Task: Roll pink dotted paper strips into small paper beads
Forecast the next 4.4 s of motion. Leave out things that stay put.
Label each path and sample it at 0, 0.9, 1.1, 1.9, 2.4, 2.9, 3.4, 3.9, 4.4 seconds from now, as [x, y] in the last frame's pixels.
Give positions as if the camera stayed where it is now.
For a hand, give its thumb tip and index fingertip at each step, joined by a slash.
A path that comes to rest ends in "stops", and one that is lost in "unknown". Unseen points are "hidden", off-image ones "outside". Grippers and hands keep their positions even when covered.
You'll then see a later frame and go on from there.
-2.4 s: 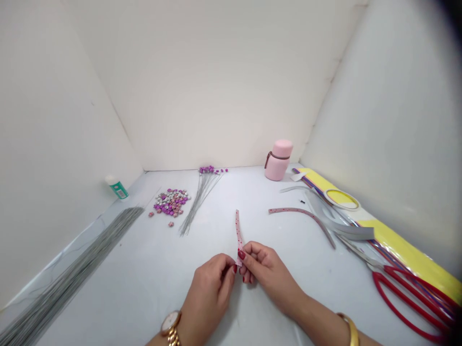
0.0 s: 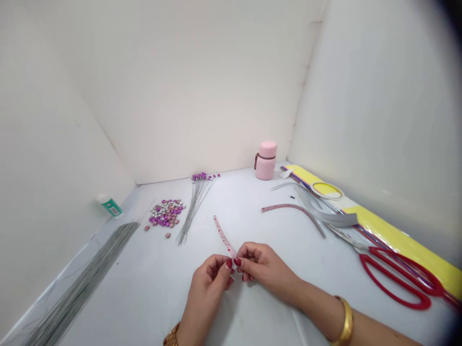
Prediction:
pink dotted paper strip: [228, 246] [216, 247] [212, 246] [241, 240] [234, 250] [235, 268] [239, 275] [236, 277] [235, 273]
left hand: [233, 262]/[236, 268] [233, 260]/[228, 265] [228, 260]/[217, 260] [231, 261]/[235, 263] [235, 258]/[234, 256] [232, 256]/[235, 263] [229, 257]/[227, 268] [232, 259]/[230, 267] [234, 261]/[232, 256]
right hand: [235, 259]/[238, 268] [235, 259]/[237, 266] [236, 259]/[235, 265] [239, 259]/[237, 263] [235, 259]/[237, 268] [234, 261]/[237, 274] [234, 259]/[237, 275] [233, 266]/[236, 276] [232, 268]/[237, 275]

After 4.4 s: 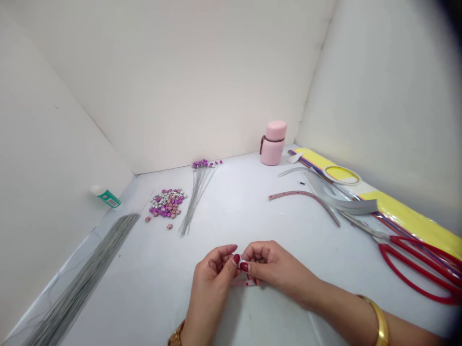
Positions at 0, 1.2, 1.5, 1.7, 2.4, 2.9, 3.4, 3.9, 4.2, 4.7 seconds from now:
pink dotted paper strip: [243, 268] [248, 263] [247, 261] [245, 261] [247, 264] [248, 262] [244, 262] [247, 261] [244, 258] [244, 254]
left hand: [242, 256]/[239, 249] [237, 264]/[244, 258] [237, 265]/[244, 255] [238, 256]/[241, 251] [236, 258]/[241, 256] [241, 256]/[246, 252] [236, 253]/[239, 252] [240, 259]/[245, 253] [239, 252]/[244, 253] [238, 260]/[244, 253]
right hand: [240, 264]/[245, 270] [245, 257]/[242, 263] [243, 254]/[240, 260] [242, 255]/[241, 264] [243, 250]/[239, 262] [243, 250]/[239, 260] [240, 255]/[242, 266] [244, 250]/[238, 257] [242, 254]/[243, 264] [244, 257]/[239, 262]

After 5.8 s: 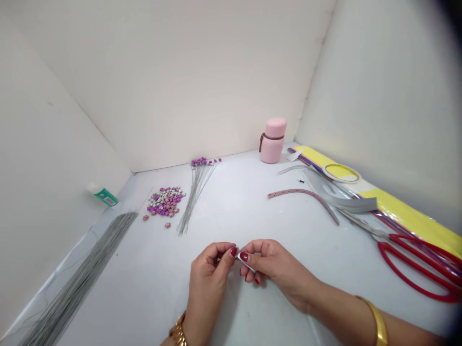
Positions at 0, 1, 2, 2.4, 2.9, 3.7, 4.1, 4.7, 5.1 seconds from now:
left hand: [234, 250]/[236, 252] [241, 252]/[244, 248] [238, 250]/[242, 247] [235, 248]/[237, 249] [237, 253]/[241, 244] [238, 258]/[248, 247] [238, 250]/[242, 247] [235, 246]/[239, 249] [235, 254]/[241, 249]
right hand: [240, 253]/[241, 262] [241, 248]/[240, 256] [240, 249]/[235, 256] [239, 252]/[240, 262] [241, 247]/[235, 250] [242, 251]/[237, 252] [241, 254]/[237, 259] [239, 258]/[241, 266] [239, 253]/[240, 263]

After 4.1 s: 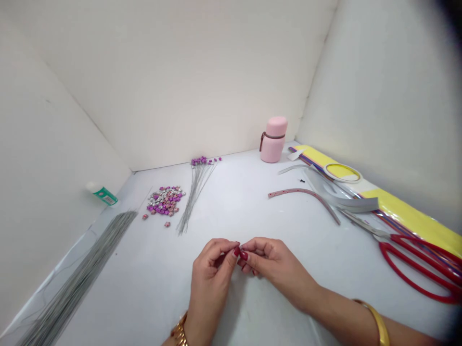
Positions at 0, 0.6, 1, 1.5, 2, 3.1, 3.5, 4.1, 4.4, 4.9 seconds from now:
left hand: [238, 250]/[243, 247] [236, 246]/[240, 248] [235, 254]/[241, 249] [234, 258]/[243, 248] [242, 262]/[246, 253] [233, 255]/[238, 256] [233, 253]/[236, 254] [232, 248]/[235, 247] [240, 252]/[241, 254] [242, 252]/[246, 252]

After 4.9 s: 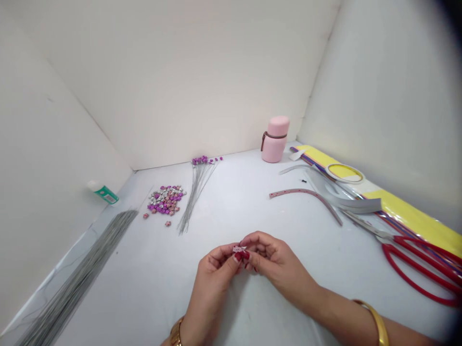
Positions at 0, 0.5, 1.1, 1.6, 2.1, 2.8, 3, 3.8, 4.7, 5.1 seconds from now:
right hand: [244, 252]/[240, 251] [243, 252]/[237, 250] [243, 250]/[246, 251] [246, 243]/[247, 250] [242, 250]/[247, 250] [243, 249]/[247, 248] [243, 250]/[249, 256] [244, 251]/[249, 257] [245, 249]/[249, 256] [242, 248]/[245, 257]

